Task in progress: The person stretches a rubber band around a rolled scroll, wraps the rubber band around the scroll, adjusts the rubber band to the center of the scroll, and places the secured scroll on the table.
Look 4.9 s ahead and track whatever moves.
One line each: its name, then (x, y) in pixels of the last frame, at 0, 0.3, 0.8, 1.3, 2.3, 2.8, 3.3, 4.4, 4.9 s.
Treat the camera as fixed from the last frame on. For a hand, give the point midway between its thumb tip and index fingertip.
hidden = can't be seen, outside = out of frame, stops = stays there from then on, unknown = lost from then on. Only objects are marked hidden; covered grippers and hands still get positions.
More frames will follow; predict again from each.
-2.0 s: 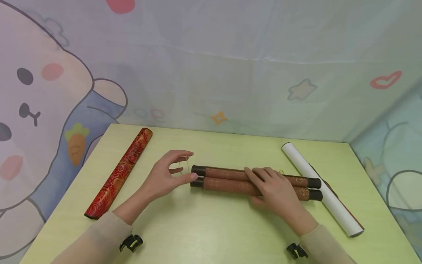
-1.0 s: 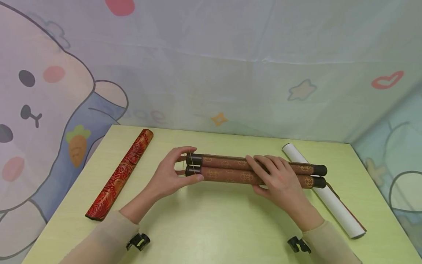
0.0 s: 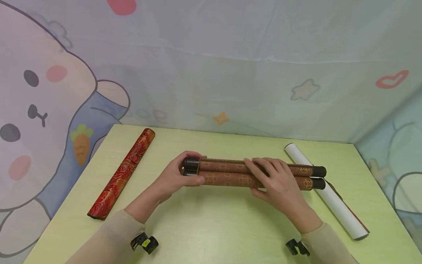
brown rolled scroll with black ends: (253, 173) (252, 173) (253, 176) (253, 176) (244, 174) (244, 173) (238, 168) (239, 163) (240, 167)
thin yellow rubber band: (198, 167) (198, 163) (199, 167) (200, 168) (210, 166) (210, 160) (209, 153) (205, 150) (193, 157)
left hand: (203, 165) (204, 163) (204, 166) (203, 171) (216, 167) (204, 166) (199, 155) (203, 153) (194, 153)
right hand: (245, 170) (244, 171) (243, 173) (243, 174) (238, 171) (239, 170) (234, 167) stops

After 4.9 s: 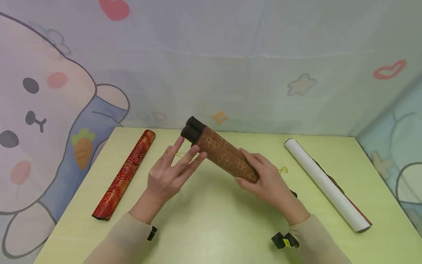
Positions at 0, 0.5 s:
thin yellow rubber band: (192, 155) (180, 149)
left hand: (192, 151) (183, 139)

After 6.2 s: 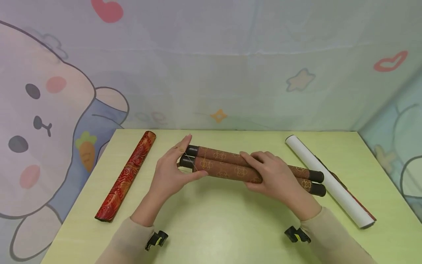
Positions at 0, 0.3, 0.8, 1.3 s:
thin yellow rubber band: (194, 161) (193, 166) (199, 174) (199, 176)
left hand: (198, 152) (200, 161) (203, 171) (203, 177)
right hand: (240, 166) (238, 169) (236, 173) (236, 174)

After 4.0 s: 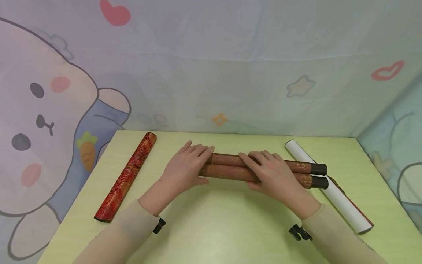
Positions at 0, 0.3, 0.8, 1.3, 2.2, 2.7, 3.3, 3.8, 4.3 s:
brown rolled scroll with black ends: (253, 169) (248, 167) (236, 161) (232, 161) (231, 159) (234, 161) (233, 160) stops
left hand: (211, 165) (211, 164) (201, 158) (199, 159) (202, 158) (198, 158) (200, 158) (204, 158) (213, 159)
right hand: (239, 168) (236, 167) (246, 160) (251, 160) (251, 158) (253, 160) (252, 160) stops

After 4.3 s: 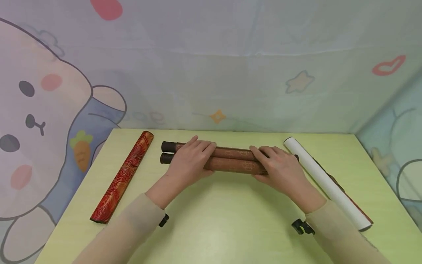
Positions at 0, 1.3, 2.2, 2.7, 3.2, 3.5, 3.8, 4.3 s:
brown rolled scroll with black ends: (229, 160) (221, 160) (223, 161) (219, 164) (222, 162) (221, 160) (219, 162) (216, 164)
left hand: (211, 158) (213, 160) (211, 162) (218, 164) (213, 162) (219, 161) (217, 161) (214, 165)
right hand: (248, 161) (241, 161) (243, 162) (238, 163) (242, 161) (240, 161) (237, 163) (234, 163)

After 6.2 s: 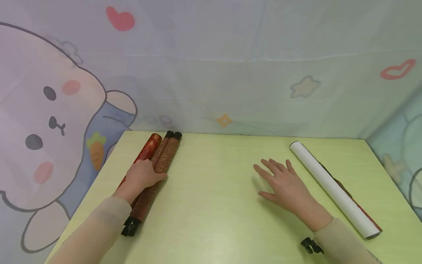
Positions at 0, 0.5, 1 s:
left hand: (162, 174) (160, 174) (166, 158)

